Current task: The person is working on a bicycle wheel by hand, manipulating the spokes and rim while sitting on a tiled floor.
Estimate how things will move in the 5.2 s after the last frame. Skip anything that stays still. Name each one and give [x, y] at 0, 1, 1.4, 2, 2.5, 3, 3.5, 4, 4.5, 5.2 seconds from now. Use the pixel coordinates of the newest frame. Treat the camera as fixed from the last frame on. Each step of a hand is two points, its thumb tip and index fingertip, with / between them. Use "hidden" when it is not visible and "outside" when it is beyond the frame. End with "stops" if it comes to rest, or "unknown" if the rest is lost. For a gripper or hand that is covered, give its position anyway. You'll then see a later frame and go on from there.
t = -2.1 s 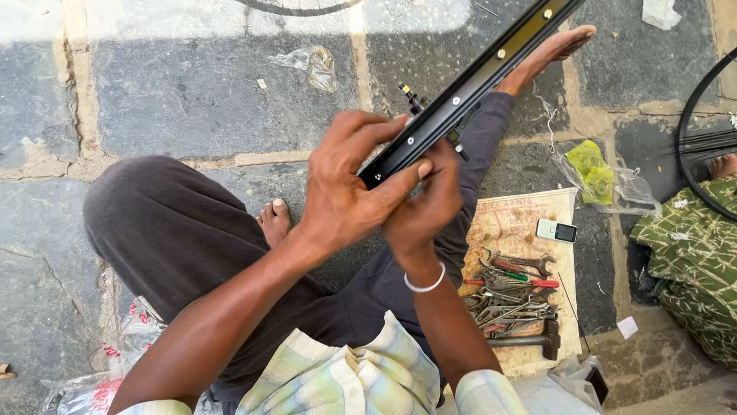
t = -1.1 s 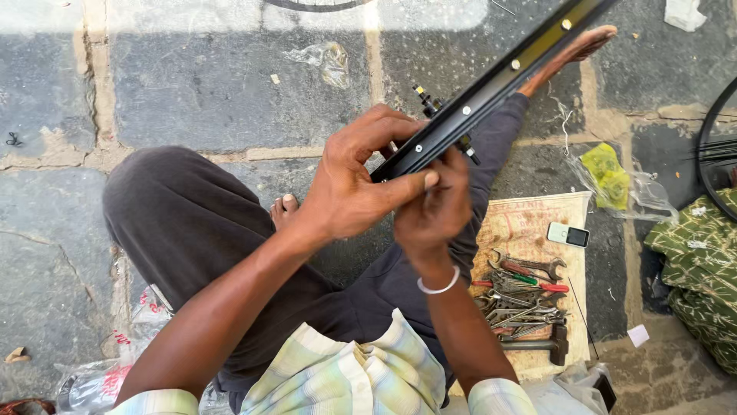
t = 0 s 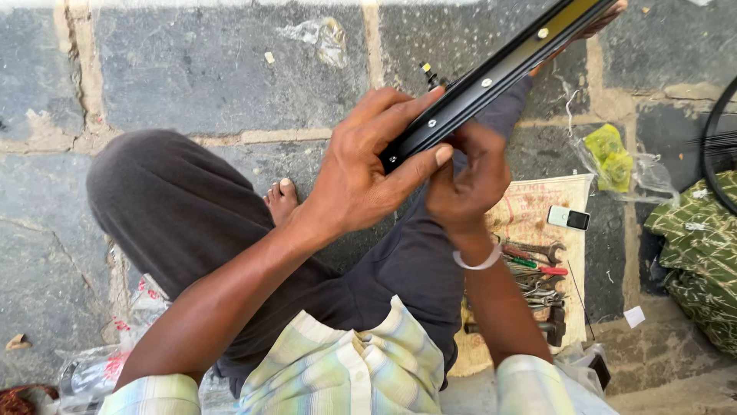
black spoked bicycle wheel: [466, 98] [468, 102] [465, 102] [461, 98] [461, 101] [443, 90] [450, 87] [459, 98] [461, 99] [450, 96]
small metal spoke wrench: hidden hidden hidden hidden hidden [444, 132] [413, 146] hidden hidden [438, 144]
left hand: [442, 160]/[433, 92] [443, 148]/[414, 108] [443, 158]/[429, 112] [434, 160]/[421, 97] [430, 161]/[394, 109] [431, 141]/[420, 52] [422, 155]/[408, 118] [437, 163]/[418, 115] [431, 158]/[396, 132] [428, 143]/[393, 97]
right hand: [440, 144]/[460, 119] [435, 138]/[452, 121] [427, 147]/[436, 109] [445, 128]/[437, 104] [397, 128]/[431, 127] [444, 159]/[456, 143] [430, 143]/[425, 115] [432, 148]/[444, 112] [424, 171]/[427, 126] [412, 130]/[446, 116]

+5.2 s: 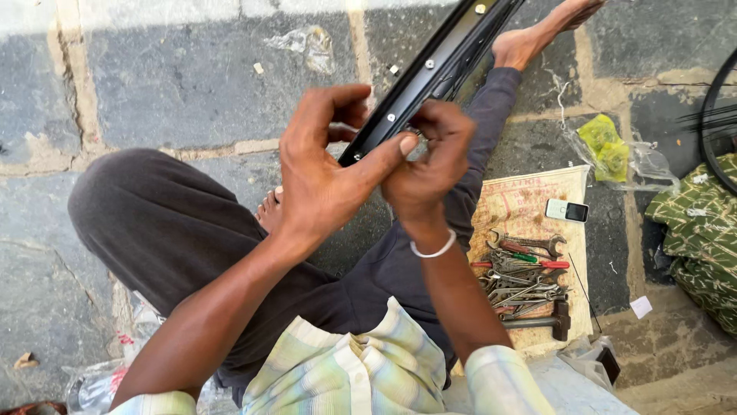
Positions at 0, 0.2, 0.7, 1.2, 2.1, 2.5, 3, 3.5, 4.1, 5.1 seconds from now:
black spoked bicycle wheel: [420, 90] [417, 92] [421, 101] [431, 98] [431, 100] [422, 100] [423, 106] [437, 112] [424, 100] [418, 103]
left hand: [400, 139]/[364, 94] [400, 155]/[389, 112] [405, 166]/[398, 129] [419, 159]/[403, 114] [416, 159]/[384, 114] [408, 160]/[388, 103] [413, 173]/[407, 112] [412, 168]/[383, 86] [405, 164]/[375, 124] [400, 165]/[387, 110]
right hand: [390, 127]/[424, 109] [371, 162]/[414, 132] [385, 177]/[417, 147] [370, 175]/[427, 136] [405, 141]/[436, 127] [407, 152]/[424, 89] [395, 184]/[417, 158] [407, 135]/[420, 117] [407, 127]/[422, 85] [380, 174]/[408, 142]

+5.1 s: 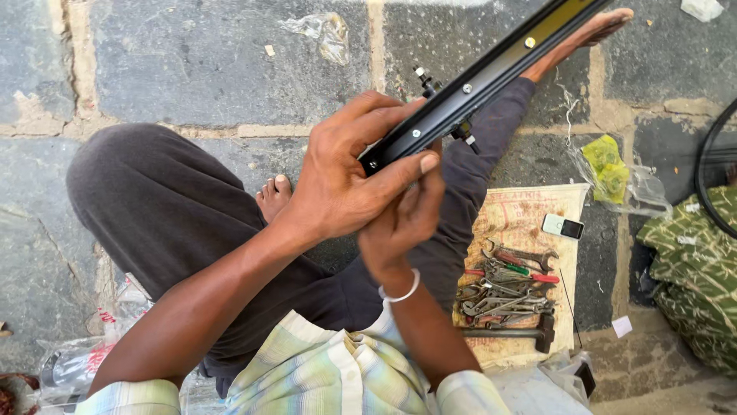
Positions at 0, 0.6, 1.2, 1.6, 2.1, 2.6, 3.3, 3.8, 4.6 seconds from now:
black spoked bicycle wheel: [455, 101] [471, 94] [506, 82] [456, 71] [448, 68] [427, 62] [437, 61] [437, 59] [444, 65]
left hand: [427, 163]/[420, 104] [444, 149]/[419, 102] [479, 133]/[497, 63] [425, 124]/[418, 95] [417, 128]/[408, 97] [403, 118]/[389, 89] [412, 123]/[399, 94] [411, 121]/[403, 87] [410, 129]/[406, 91]
right hand: [401, 169]/[432, 139] [430, 134]/[456, 122] [474, 146]/[493, 126] [431, 113]/[416, 86] [435, 90]/[417, 77] [414, 82]/[397, 82] [427, 97]/[416, 85] [432, 134]/[442, 56] [403, 108]/[411, 78]

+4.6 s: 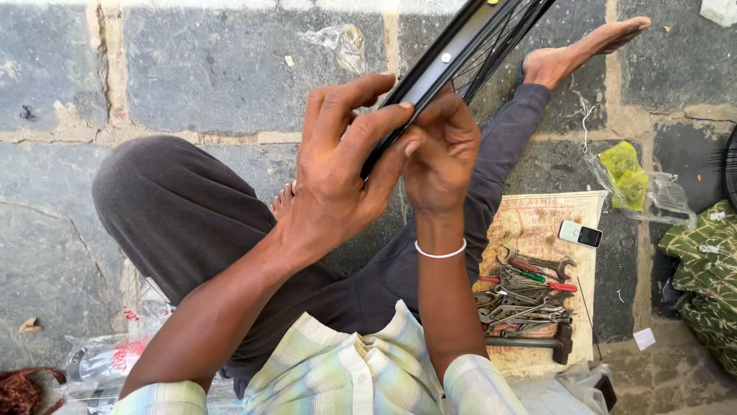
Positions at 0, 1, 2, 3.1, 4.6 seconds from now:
black spoked bicycle wheel: [443, 75] [447, 95] [463, 100] [452, 106] [445, 86]
small metal spoke wrench: hidden [425, 166] [450, 159] hidden hidden
left hand: [414, 137]/[408, 101] [434, 161]/[428, 106] [444, 157]/[443, 106] [433, 152]/[419, 95] [427, 148]/[407, 110]
right hand: [407, 118]/[414, 89] [407, 130]/[440, 112] [412, 137]/[450, 133] [420, 128]/[454, 100] [418, 134]/[427, 96]

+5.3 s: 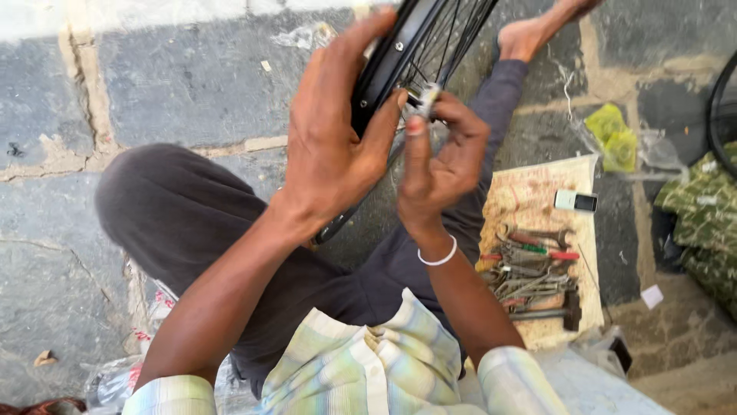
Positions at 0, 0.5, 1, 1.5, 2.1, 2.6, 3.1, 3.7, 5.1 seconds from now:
black spoked bicycle wheel: [409, 71] [404, 62] [390, 72] [400, 65] [419, 80] [412, 75] [423, 90] [427, 91] [419, 82]
small metal spoke wrench: [426, 101] [413, 103] [399, 106] [412, 116] [427, 128] hidden hidden hidden hidden
left hand: [400, 91]/[377, 18] [391, 112]/[373, 71] [396, 131]/[373, 71] [392, 118]/[365, 92] [408, 138]/[390, 99] [405, 136]/[391, 90] [419, 145]/[408, 103] [422, 147]/[407, 91] [412, 146]/[398, 81]
right hand: [422, 114]/[442, 102] [405, 101]/[401, 65] [387, 116]/[406, 66] [382, 116]/[414, 90] [411, 141]/[433, 100] [395, 127]/[412, 99] [398, 133]/[424, 100] [398, 148]/[431, 113] [399, 131]/[416, 98]

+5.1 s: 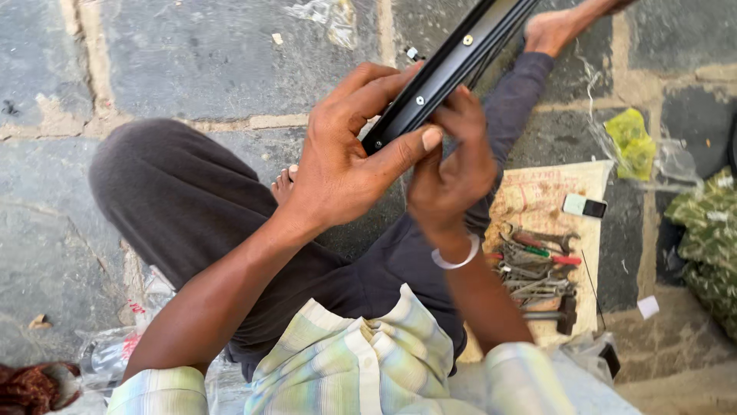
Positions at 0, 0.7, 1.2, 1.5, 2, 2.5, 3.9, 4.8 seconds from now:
black spoked bicycle wheel: [443, 76] [433, 94] [422, 80] [433, 82] [424, 80] [434, 77] [445, 77] [449, 81]
small metal spoke wrench: hidden hidden hidden [445, 108] [431, 123] [436, 121] hidden hidden
left hand: [432, 144]/[421, 74] [425, 149]/[416, 95] [414, 133]/[397, 52] [418, 139]/[403, 62] [417, 140]/[391, 104] [420, 139]/[395, 104] [437, 138]/[427, 61] [427, 144]/[382, 95]
right hand: [417, 127]/[438, 93] [408, 143]/[443, 106] [406, 107]/[405, 74] [425, 117]/[457, 79] [408, 136]/[409, 80] [405, 134]/[409, 82] [423, 108]/[454, 77] [444, 124]/[428, 103]

